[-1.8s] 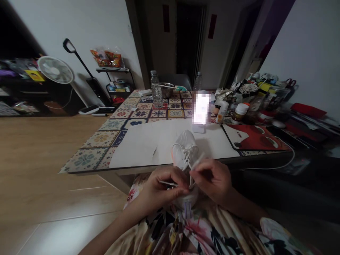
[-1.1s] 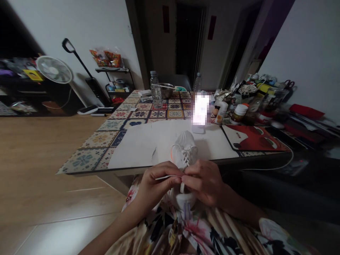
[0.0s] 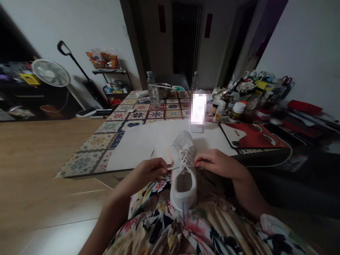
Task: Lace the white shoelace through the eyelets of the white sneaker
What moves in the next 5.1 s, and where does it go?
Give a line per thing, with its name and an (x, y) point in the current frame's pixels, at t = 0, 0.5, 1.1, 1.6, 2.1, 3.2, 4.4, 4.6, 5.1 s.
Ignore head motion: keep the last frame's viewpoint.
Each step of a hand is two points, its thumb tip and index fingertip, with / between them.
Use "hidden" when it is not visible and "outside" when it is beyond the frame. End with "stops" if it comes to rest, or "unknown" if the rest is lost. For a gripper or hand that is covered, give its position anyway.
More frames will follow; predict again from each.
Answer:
left hand: (170, 171)/(165, 175) (174, 169)/(173, 171) (185, 166)/(179, 167) (185, 169)/(179, 169) (182, 165)/(175, 164) (182, 165)/(176, 171) (179, 166)/(176, 165) (178, 178)/(180, 172) (181, 179)/(183, 174)
right hand: (195, 164)/(195, 168) (192, 167)/(191, 168) (186, 135)/(184, 131) (187, 124)/(186, 118) (182, 167)/(178, 165) (183, 170)/(178, 170) (184, 178)/(178, 175) (183, 173)/(180, 174) (191, 175)/(191, 173)

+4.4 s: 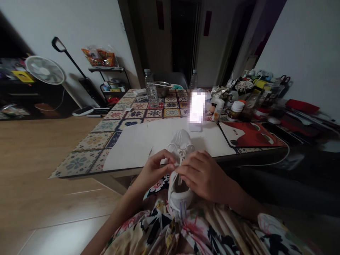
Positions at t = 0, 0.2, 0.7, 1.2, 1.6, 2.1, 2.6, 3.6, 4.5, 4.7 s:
white shoelace: (180, 163) (178, 167) (185, 169) (182, 168) (181, 169) (182, 168) (184, 162) (183, 163) stops
left hand: (177, 165)/(174, 164) (176, 177)/(178, 172) (179, 179)/(181, 173) (178, 175)/(177, 173) (178, 175)/(178, 172) (172, 174)/(171, 180) (123, 205)/(127, 214) (183, 183)/(178, 186) (178, 181)/(179, 182) (180, 178)/(179, 178)
right hand: (182, 177)/(176, 175) (181, 172)/(178, 174) (190, 175)/(189, 173) (190, 173)/(183, 172) (188, 172)/(183, 176) (195, 175)/(197, 178) (223, 144)/(216, 139) (185, 186)/(182, 188) (182, 184)/(179, 183) (184, 188)/(177, 187)

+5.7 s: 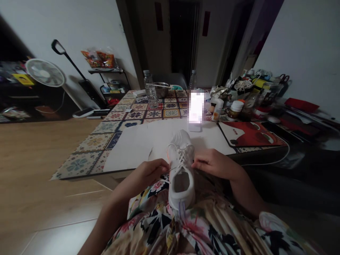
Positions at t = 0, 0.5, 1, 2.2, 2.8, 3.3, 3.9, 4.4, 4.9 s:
white shoelace: (182, 163) (183, 164) (180, 162) (180, 160) (180, 160) (180, 161) (183, 164) (184, 170) (181, 170)
left hand: (168, 168)/(167, 174) (156, 163)/(158, 168) (177, 169)/(175, 173) (181, 166)/(179, 166) (180, 166)/(177, 166) (179, 155)/(173, 152) (179, 178)/(178, 168) (179, 175)/(179, 176) (167, 183)/(167, 188)
right hand: (191, 165)/(197, 170) (203, 169)/(203, 172) (182, 168)/(179, 168) (184, 166)/(180, 167) (182, 172)/(176, 175) (180, 187)/(184, 192) (188, 190)/(192, 195) (187, 174)/(184, 172) (189, 182)/(189, 183)

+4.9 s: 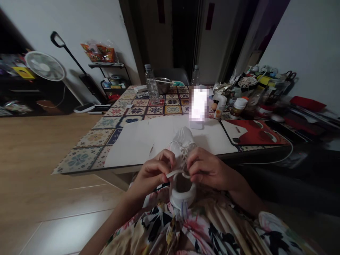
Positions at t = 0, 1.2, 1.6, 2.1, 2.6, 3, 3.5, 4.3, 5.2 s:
white shoelace: (183, 168) (185, 162) (185, 160) (184, 161) (182, 166) (185, 161) (184, 161) (182, 160) (183, 157)
left hand: (168, 181)/(168, 185) (184, 184)/(183, 188) (180, 185)/(185, 184) (181, 176)/(183, 176) (174, 160)/(175, 165) (145, 142)/(145, 147) (170, 163)/(170, 169) (171, 169)/(171, 174) (184, 165)/(179, 164)
right hand: (191, 180)/(191, 181) (191, 182)/(187, 184) (188, 179)/(181, 177) (183, 180)/(182, 176) (193, 180)/(188, 182) (227, 161)/(226, 164) (192, 165)/(194, 167) (191, 165)/(189, 165) (185, 161)/(185, 163)

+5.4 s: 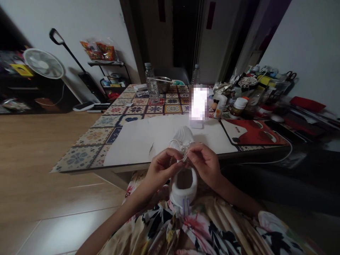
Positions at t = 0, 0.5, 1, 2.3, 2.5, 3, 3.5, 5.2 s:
white shoelace: (185, 156) (183, 155) (184, 157) (183, 157) (183, 157) (183, 165) (185, 164) (186, 159)
left hand: (184, 164)/(179, 163) (181, 163)/(182, 162) (182, 161)/(181, 164) (180, 154)/(177, 159) (180, 155)/(177, 159) (181, 175)/(181, 165) (180, 173)/(183, 167) (111, 210)/(132, 196)
right hand: (189, 155)/(188, 156) (186, 162)/(180, 161) (182, 162)/(186, 165) (182, 184)/(186, 183) (182, 185)/(185, 183) (185, 163)/(186, 164) (197, 180)/(198, 187) (240, 132)/(232, 146)

